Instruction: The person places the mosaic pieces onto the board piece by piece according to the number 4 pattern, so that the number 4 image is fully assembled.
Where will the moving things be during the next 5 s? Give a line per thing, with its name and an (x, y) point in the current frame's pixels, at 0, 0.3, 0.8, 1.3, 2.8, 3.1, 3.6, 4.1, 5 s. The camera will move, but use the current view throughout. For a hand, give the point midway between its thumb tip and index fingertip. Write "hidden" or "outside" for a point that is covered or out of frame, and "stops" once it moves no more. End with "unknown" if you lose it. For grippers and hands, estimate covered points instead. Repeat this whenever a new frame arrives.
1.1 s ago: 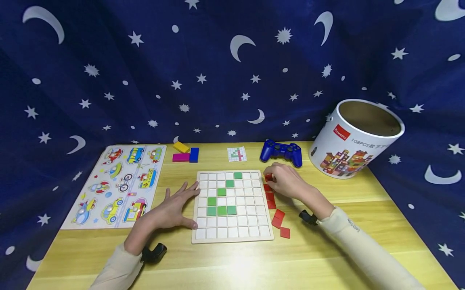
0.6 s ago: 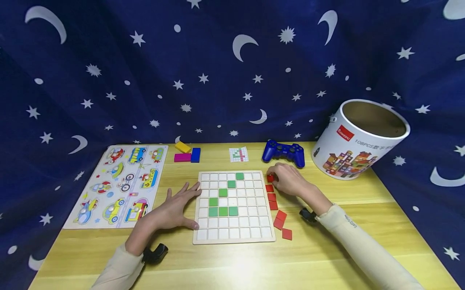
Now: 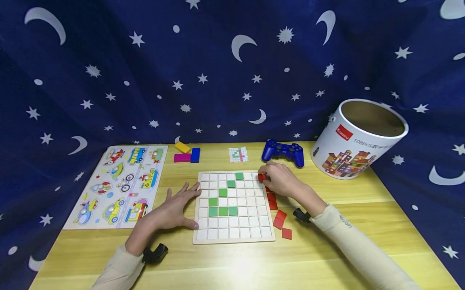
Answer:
red square mosaic tile: (262, 177) (253, 180) (243, 183) stops
red square mosaic tile: (268, 189) (268, 189) (268, 189) (268, 189) (268, 189) (268, 187) (269, 186) (259, 187) (241, 191)
right hand: (267, 179) (258, 182) (248, 185) (244, 186) (276, 187) (275, 188) (274, 190) (264, 190) (251, 195)

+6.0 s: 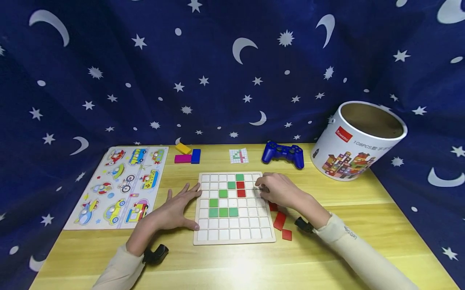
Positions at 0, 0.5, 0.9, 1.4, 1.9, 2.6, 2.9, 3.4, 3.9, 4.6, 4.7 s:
red square mosaic tile: hidden (271, 197) (272, 194) (273, 192) (270, 189) (256, 194) (249, 198) (243, 201) stops
right hand: (263, 193) (274, 197) (276, 195) (278, 196) (274, 192) (259, 199) (252, 202) (246, 206) (247, 205) (274, 202) (276, 203)

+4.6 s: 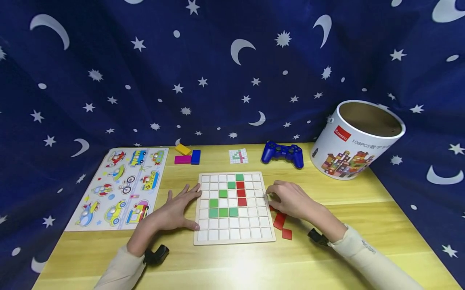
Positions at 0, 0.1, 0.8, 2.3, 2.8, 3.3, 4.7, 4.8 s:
red square mosaic tile: (272, 208) (272, 208) (274, 202) (245, 209) stops
right hand: (274, 202) (275, 203) (279, 206) (249, 214) (248, 216) (261, 211) (288, 213) (288, 212)

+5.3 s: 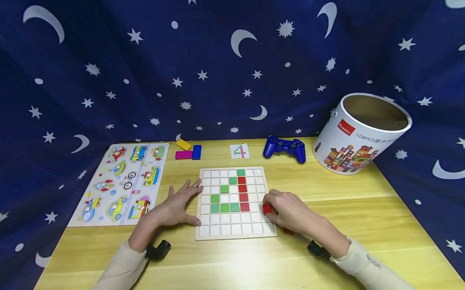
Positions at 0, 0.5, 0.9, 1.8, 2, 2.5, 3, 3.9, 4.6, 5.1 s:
red square mosaic tile: (267, 209) (250, 214) (246, 216) stops
red square mosaic tile: (288, 231) (288, 231) (288, 231) (288, 231) (288, 231) (289, 228) (288, 218) (252, 226) (247, 228) (247, 227)
right hand: (272, 213) (254, 219) (251, 221) (277, 216) (285, 218) (295, 230) (296, 223) (256, 230) (252, 232) (270, 223)

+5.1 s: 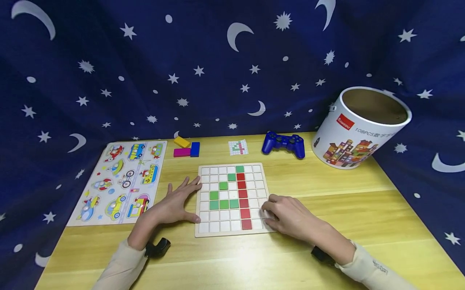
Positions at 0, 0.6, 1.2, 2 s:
red square mosaic tile: hidden (279, 213) (266, 204) (253, 202)
right hand: (270, 219) (286, 217) (271, 207) (257, 206)

